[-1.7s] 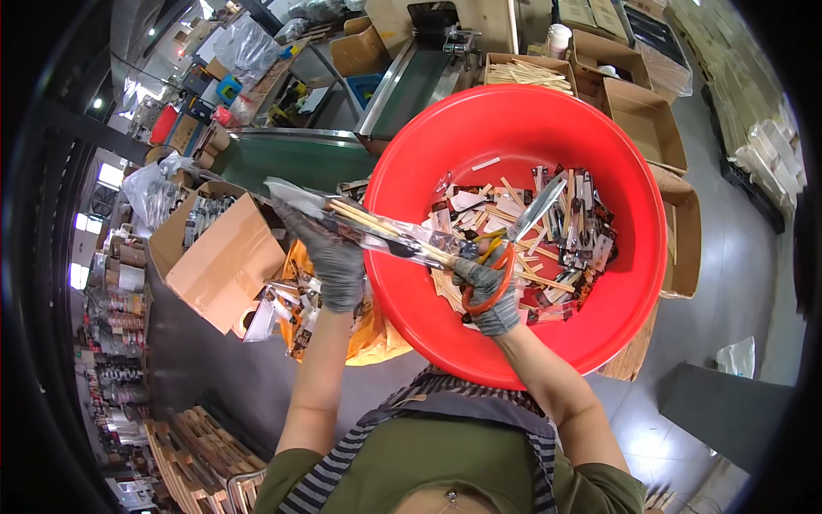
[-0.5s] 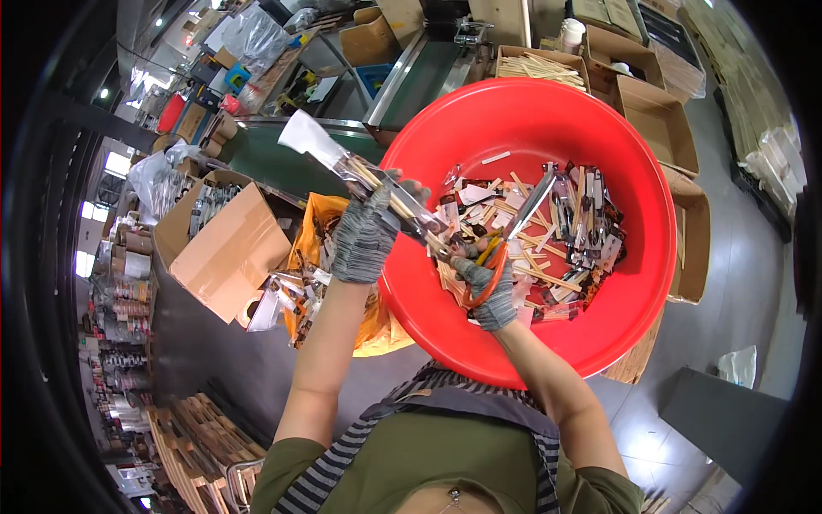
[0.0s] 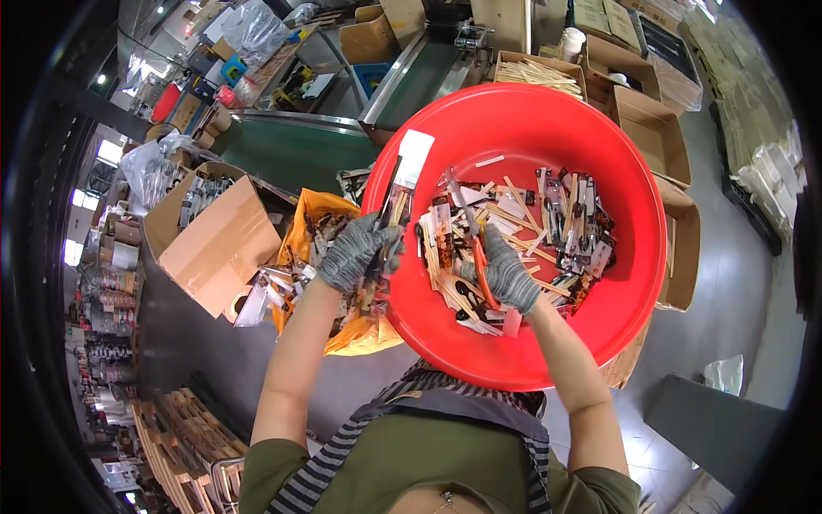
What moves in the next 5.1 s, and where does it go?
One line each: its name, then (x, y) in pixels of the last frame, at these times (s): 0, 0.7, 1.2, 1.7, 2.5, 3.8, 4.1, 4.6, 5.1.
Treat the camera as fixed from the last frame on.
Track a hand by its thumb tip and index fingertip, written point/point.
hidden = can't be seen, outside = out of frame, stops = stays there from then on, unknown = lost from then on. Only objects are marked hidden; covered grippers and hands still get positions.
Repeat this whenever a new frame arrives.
scissors with orange and yellow handles: (474, 235) (339, 298) (322, 271) (400, 225) (502, 260) (480, 250) (459, 258) (405, 309) (352, 227)
bunch of clear cutlery packets with white napkin: (392, 216) (291, 317) (305, 335) (339, 297) (266, 235) (406, 260) (384, 262) (312, 261) (325, 272)
left hand: (401, 229)/(404, 229) (296, 321)/(300, 321) (319, 317)/(326, 315) (324, 323)/(326, 300) (222, 252)/(208, 229) (414, 228)/(412, 224) (377, 229)/(376, 213) (276, 265)/(281, 255) (311, 277)/(313, 268)
right hand: (457, 267)/(474, 239) (349, 320)/(360, 306) (312, 279)/(325, 285) (379, 261)/(391, 245) (509, 255)/(506, 256) (468, 289)/(482, 253) (453, 286)/(461, 270) (396, 333)/(401, 327) (345, 254)/(345, 239)

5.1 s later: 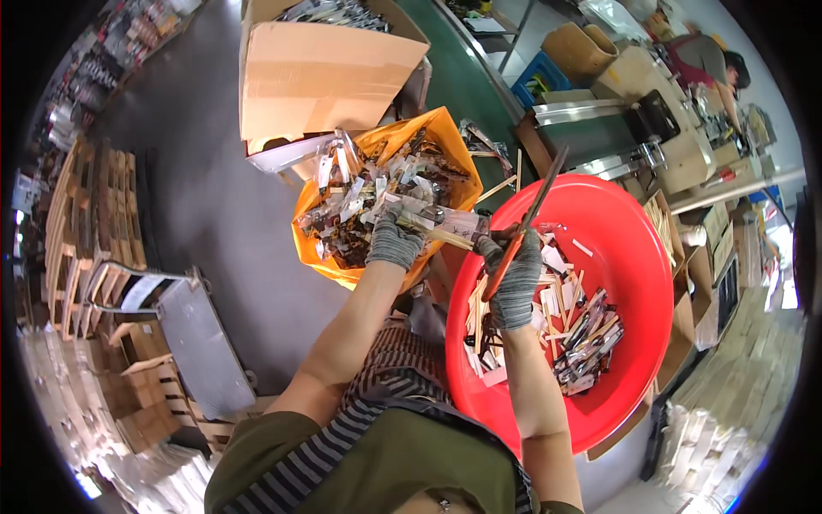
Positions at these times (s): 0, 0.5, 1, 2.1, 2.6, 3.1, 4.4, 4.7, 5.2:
scissors with orange and yellow handles: (520, 231) (524, 218) (412, 237) (540, 321) (524, 257) (568, 265) (672, 363) (658, 357) (638, 334)
bunch of clear cutlery packets with white napkin: (430, 221) (403, 198) (339, 202) (559, 212) (410, 178) (567, 228) (526, 201) (379, 195) hidden
small bunch of clear cutlery packets: hidden hidden hidden hidden hidden hidden (627, 350) (604, 356) (576, 350)
left hand: (396, 200)/(404, 193) (389, 196)/(397, 191) (334, 199)/(338, 194) (579, 244)/(585, 204) (426, 187)/(412, 146) (565, 237)/(571, 222) (533, 154)/(533, 146) (390, 162)/(384, 157) (556, 345)/(578, 303)
right hand: (485, 241)/(503, 233) (502, 224)/(500, 215) (399, 248)/(404, 257) (528, 319)/(532, 324) (525, 267)/(525, 266) (564, 264)/(562, 263) (648, 358)/(656, 352) (654, 363)/(647, 352) (625, 343)/(619, 336)

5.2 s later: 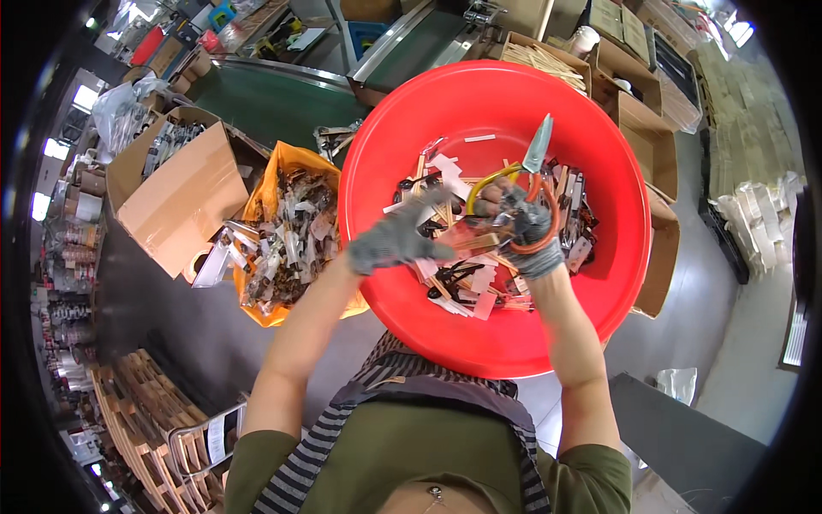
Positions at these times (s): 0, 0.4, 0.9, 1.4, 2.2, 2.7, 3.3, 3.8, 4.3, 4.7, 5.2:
scissors with orange and yellow handles: (529, 171) (452, 247) (327, 250) (293, 267) (385, 193) (577, 225) (521, 244) (538, 278) (529, 269) (516, 259) (547, 252)
small bunch of clear cutlery packets: (469, 240) (367, 217) (265, 279) (263, 283) (308, 243) (428, 208) hidden hidden hidden hidden hidden
thick bunch of clear cutlery packets: hidden hidden hidden hidden (525, 190) (558, 201) (496, 203) (447, 234) (442, 238) (432, 228) (426, 231)
left hand: (450, 250)/(449, 196) (380, 238)/(380, 223) (278, 281)/(277, 272) (267, 304)/(265, 302) (266, 264)/(261, 262) (368, 224)/(352, 218) (385, 235)/(391, 198) (434, 203)/(444, 202) (424, 210)/(428, 206) (428, 214)/(429, 205) (404, 213)/(406, 207)
right hand: (521, 191)/(510, 190) (461, 254)/(451, 260) (334, 266)/(345, 260) (280, 263)/(288, 281) (356, 205)/(361, 206) (565, 220)/(577, 226) (540, 232)/(519, 231) (514, 281)/(519, 274) (493, 279)/(514, 273) (500, 267)/(513, 265) (516, 258)/(534, 255)

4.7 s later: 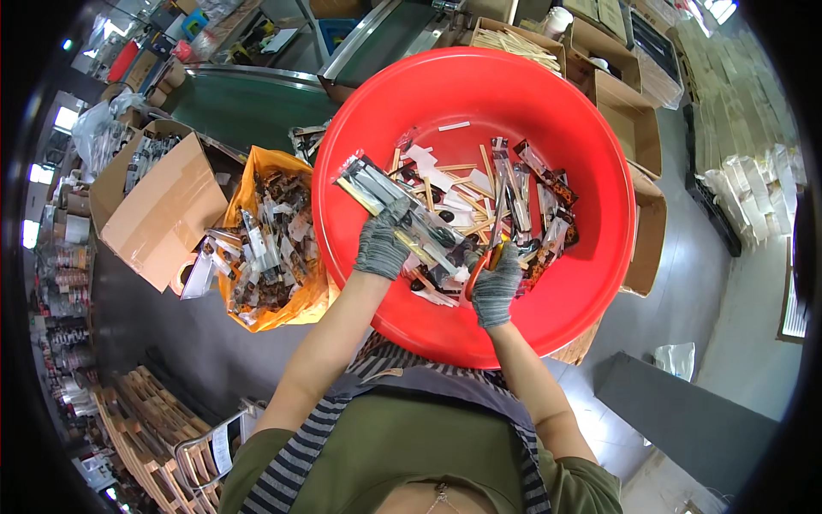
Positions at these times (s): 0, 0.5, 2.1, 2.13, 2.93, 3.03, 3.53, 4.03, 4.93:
scissors with orange and yellow handles: (495, 244) (527, 235) (491, 192) (485, 190) (437, 141) (416, 184) (285, 239) (266, 222) (518, 213)
thick bunch of clear cutlery packets: (402, 218) (398, 222) (442, 254) (435, 253) (301, 228) (247, 247) (201, 290) (202, 291) (468, 197)
left hand: (402, 205)/(403, 196) (378, 206)/(380, 200) (445, 219)/(460, 203) (446, 224)/(461, 206) (359, 205)/(362, 196) (302, 205)/(309, 193) (244, 256)/(246, 242) (242, 260)/(247, 252) (412, 231)/(415, 229)
right hand: (479, 254)/(492, 250) (496, 243)/(513, 239) (481, 223)/(472, 171) (481, 220)/(470, 170) (416, 188)/(420, 136) (412, 220)/(408, 174) (291, 254)/(308, 240) (269, 245)/(286, 240) (475, 192)/(489, 188)

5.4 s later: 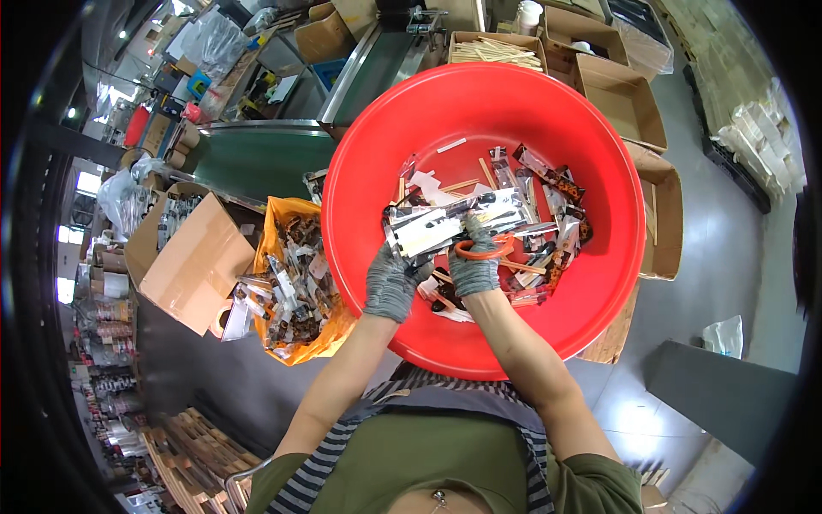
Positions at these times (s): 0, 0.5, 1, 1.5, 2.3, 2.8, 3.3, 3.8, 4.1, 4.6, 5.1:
scissors with orange and yellow handles: (510, 236) (508, 236) (505, 238) (533, 253) (534, 216) (478, 224) (484, 184) (545, 176) (562, 190) (538, 194) (484, 218)
thick bunch of clear cutlery packets: (456, 224) (455, 218) (445, 217) (382, 194) (244, 222) (285, 300) hidden hidden hidden hidden hidden
bunch of printed cutlery packets: hidden hidden hidden hidden hidden hidden hidden (501, 177) (510, 189) (471, 194) (467, 222)
left hand: (419, 251)/(414, 235) (404, 243)/(403, 236) (387, 229)/(386, 223) (359, 201)/(356, 193) (211, 263)/(211, 260) (302, 319)/(297, 309) (270, 294)/(249, 278) (458, 194)/(457, 183) (508, 180)/(499, 184) (486, 206)/(485, 199) (478, 214)/(474, 195)
right hand: (468, 212)/(472, 213) (466, 213)/(472, 214) (459, 218)/(459, 218) (494, 253)/(507, 253) (519, 218)/(520, 223) (480, 225)/(481, 228) (487, 199)/(496, 193) (549, 185)/(555, 180) (557, 194)/(559, 197) (534, 201)/(545, 200) (481, 243)/(491, 228)

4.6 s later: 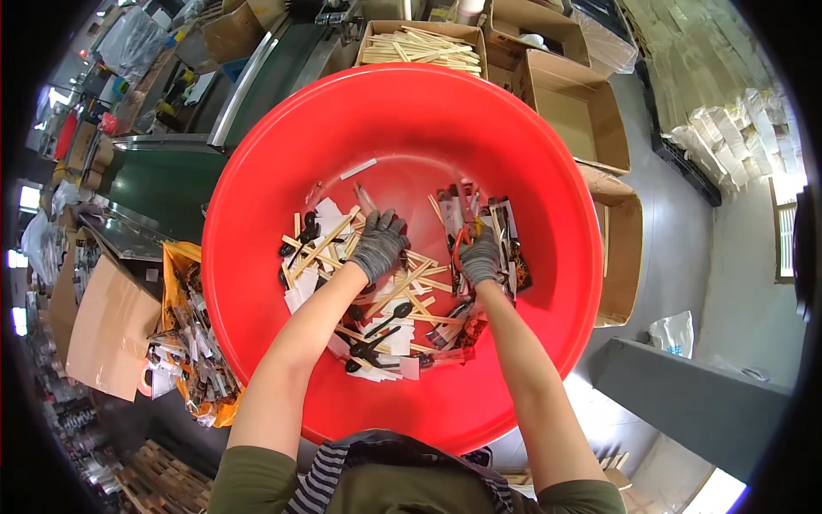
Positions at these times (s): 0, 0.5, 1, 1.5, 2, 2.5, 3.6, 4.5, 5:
scissors with orange and yellow handles: (467, 225) (394, 281) (434, 275) (432, 297) (432, 297) (432, 297) (432, 297) (432, 297) hidden
bunch of printed cutlery packets: (383, 234) (369, 302) (317, 351) (314, 353) (348, 394) (348, 370) (359, 351) (349, 400) (353, 384)
dark-edged cutlery packet: hidden (489, 251) (489, 251) (489, 251) (489, 251) (489, 251) (489, 233) (479, 232) (389, 289)
left hand: (402, 244)/(402, 235) (383, 289)/(380, 254) (325, 329)/(323, 288) (320, 331)/(323, 293) (349, 352)/(361, 317) (340, 398)/(341, 324) (348, 328)/(350, 315) (344, 390)/(344, 381) (357, 369)/(359, 361)
right hand: (463, 234)/(476, 230) (394, 306)/(405, 287) (421, 304)/(441, 280) (355, 380)/(348, 371) (348, 408)/(318, 370) (356, 375)/(342, 367) (500, 206)/(508, 201) (470, 223)/(480, 218) (409, 288)/(404, 283)

